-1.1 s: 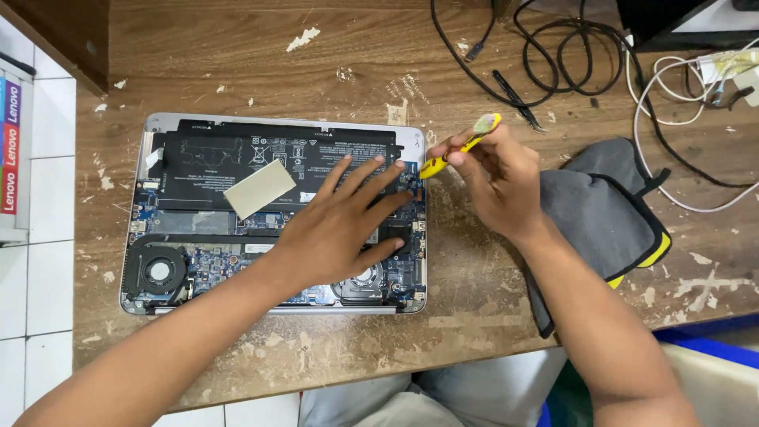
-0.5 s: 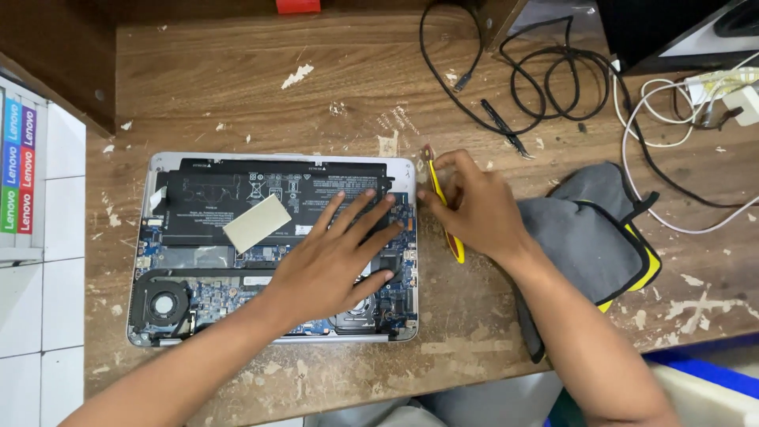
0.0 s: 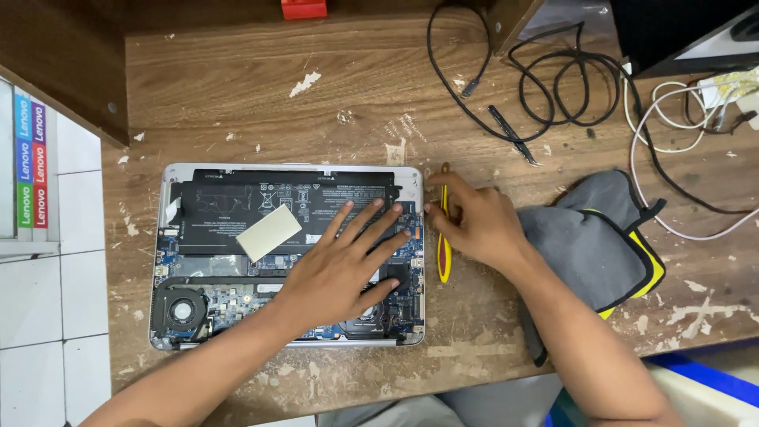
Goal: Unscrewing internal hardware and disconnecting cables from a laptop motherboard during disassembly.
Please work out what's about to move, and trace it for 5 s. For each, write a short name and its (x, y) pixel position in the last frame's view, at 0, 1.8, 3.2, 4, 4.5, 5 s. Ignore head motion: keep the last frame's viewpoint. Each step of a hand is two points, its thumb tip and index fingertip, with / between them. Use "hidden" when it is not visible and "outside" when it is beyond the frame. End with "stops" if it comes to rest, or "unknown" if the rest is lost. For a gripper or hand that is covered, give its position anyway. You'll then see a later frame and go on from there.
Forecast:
right hand: (434, 212)/(430, 188) (436, 219)/(431, 195) (414, 235)/(410, 220) (416, 232)/(412, 229) (417, 232)/(416, 233) (416, 231)/(416, 236)

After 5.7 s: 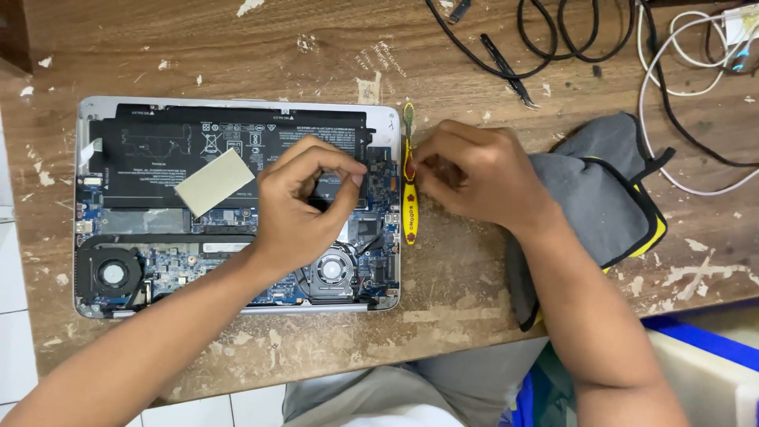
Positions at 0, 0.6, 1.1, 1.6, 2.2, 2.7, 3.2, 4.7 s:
grey and yellow microfiber cloth: (588, 199) (572, 211) (616, 116) (605, 101) (614, 95) stops
orange and black screwdriver: hidden hidden (539, 185) (539, 185) (458, 146) (451, 125) (445, 130) (439, 134)
left hand: (356, 173)/(366, 171) (390, 220)/(386, 179) (396, 222)/(394, 178) (389, 223)/(395, 186) (384, 215)/(391, 196) (381, 211)/(385, 177) (392, 221)/(378, 194) (373, 191)/(374, 178)
right hand: (418, 166)/(415, 163) (491, 207)/(522, 146) (745, 99)/outside (659, 56)/(682, 112) (451, 156)/(451, 119) (442, 130)/(465, 59) (438, 128)/(464, 67) (432, 143)/(472, 67)

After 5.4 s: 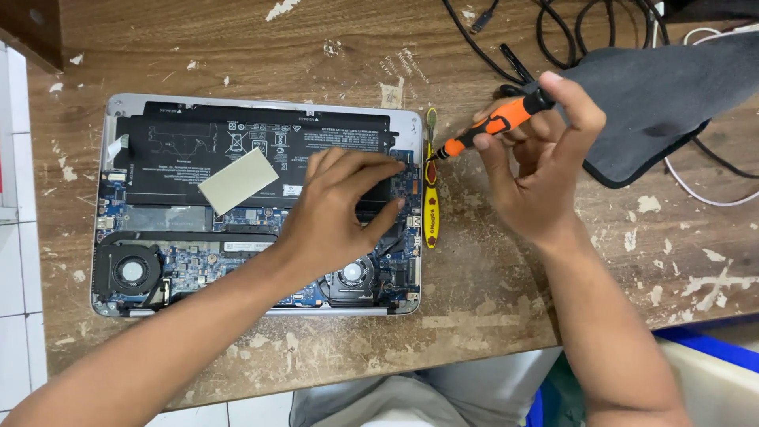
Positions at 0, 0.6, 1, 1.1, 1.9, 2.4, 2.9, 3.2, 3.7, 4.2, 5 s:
orange and black screwdriver: (491, 125) (467, 132) (447, 146) (447, 144) (489, 126) (464, 152) (449, 163) stops
left hand: (403, 203)/(404, 168) (405, 209)/(405, 175) (407, 209)/(405, 176) (407, 209)/(405, 175) (406, 208)/(408, 162) (410, 199)/(416, 159) (414, 166)/(411, 163) (421, 162)/(419, 158) (426, 165)/(422, 165) (408, 153)/(410, 175) (408, 165)/(405, 177)
right hand: (481, 131)/(539, 91) (459, 147)/(497, 105) (452, 158)/(471, 125) (449, 157)/(473, 123) (473, 140)/(538, 94) (455, 158)/(461, 89) (446, 170)/(442, 109) (447, 168)/(441, 117) (424, 166)/(421, 153) (436, 215)/(430, 211) (424, 167)/(419, 156)

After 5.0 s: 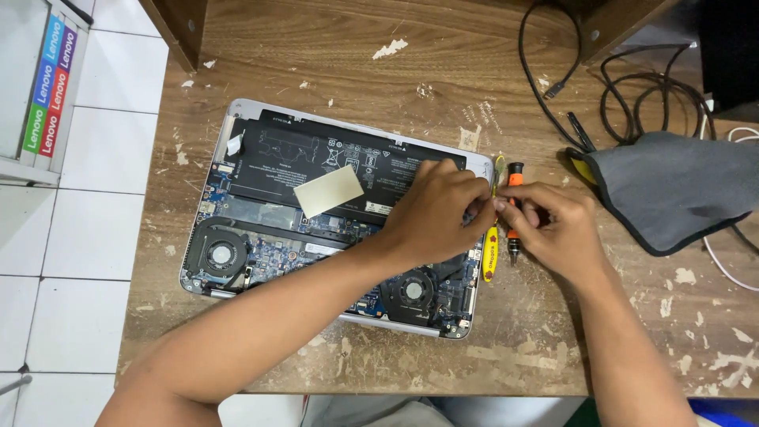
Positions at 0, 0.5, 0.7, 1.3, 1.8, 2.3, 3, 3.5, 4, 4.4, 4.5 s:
orange and black screwdriver: (514, 210) (514, 210) (514, 210) (514, 210) (514, 210) (514, 210) (514, 210) (514, 210) (517, 216) (552, 182) (552, 185)
left hand: (492, 205)/(484, 215) (491, 215)/(488, 212) (485, 217)/(490, 210) (481, 214)/(491, 209) (480, 212)/(490, 210) (479, 213)/(489, 211) (480, 213)/(488, 211) (479, 212)/(491, 210) (480, 211)/(492, 207) (474, 215)/(496, 202) (474, 217)/(497, 200)
right hand: (495, 208)/(493, 198) (497, 217)/(495, 202) (500, 220)/(497, 204) (500, 224)/(494, 202) (503, 224)/(496, 204) (508, 220)/(501, 201) (503, 219)/(500, 203) (507, 223)/(505, 203) (513, 227)/(508, 199) (548, 192)/(616, 142) (543, 193)/(615, 142)

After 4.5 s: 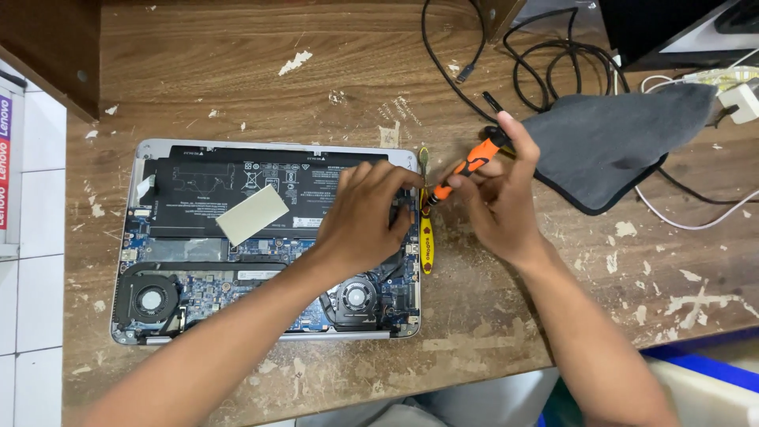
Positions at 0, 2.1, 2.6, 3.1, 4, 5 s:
orange and black screwdriver: (467, 167) (440, 193) (448, 189) (451, 187) (452, 184) (471, 167)
right hand: (457, 177)/(506, 116) (440, 212)/(439, 179) (441, 209)/(443, 171) (443, 212)/(455, 174) (446, 203)/(468, 162) (450, 181)/(500, 132)

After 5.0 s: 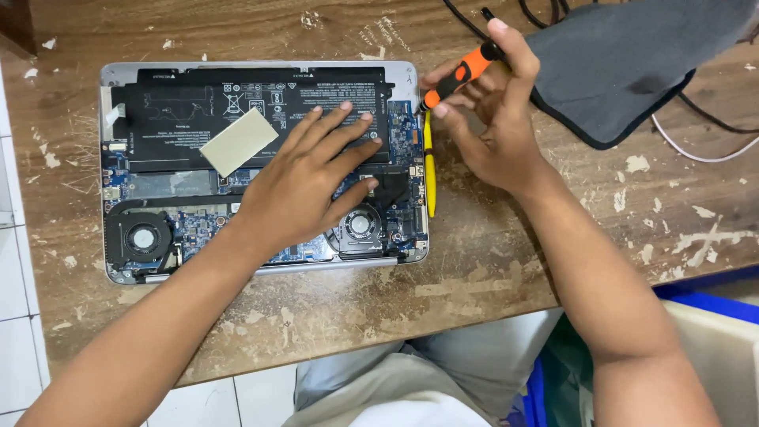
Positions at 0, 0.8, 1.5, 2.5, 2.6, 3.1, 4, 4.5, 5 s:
yellow toothbrush: (428, 149) (428, 149) (428, 149) (428, 149) (428, 149) (428, 149) (468, 88) (461, 112) (450, 136)
orange and black screwdriver: (459, 76) (458, 81) (441, 121) (454, 167) (464, 186) stops
rectangular metal shield plate: (238, 142) (238, 142) (238, 142) (238, 142) (238, 142) (247, 132) (256, 112) (302, 141) (303, 145)
left hand: (375, 185)/(379, 145) (375, 186)/(379, 144) (372, 182)/(376, 143) (369, 177)/(375, 145) (345, 144)/(335, 113) (253, 150)/(235, 124) (277, 116)/(273, 125) (314, 138)/(303, 163) (313, 141)/(303, 168)
right hand: (438, 105)/(495, 29) (446, 100)/(487, 49) (431, 134)/(478, 74) (416, 145)/(432, 137) (419, 146)/(432, 147) (416, 162)/(432, 158) (472, 86)/(455, 95) (430, 115)/(432, 114) (431, 140)/(436, 142)

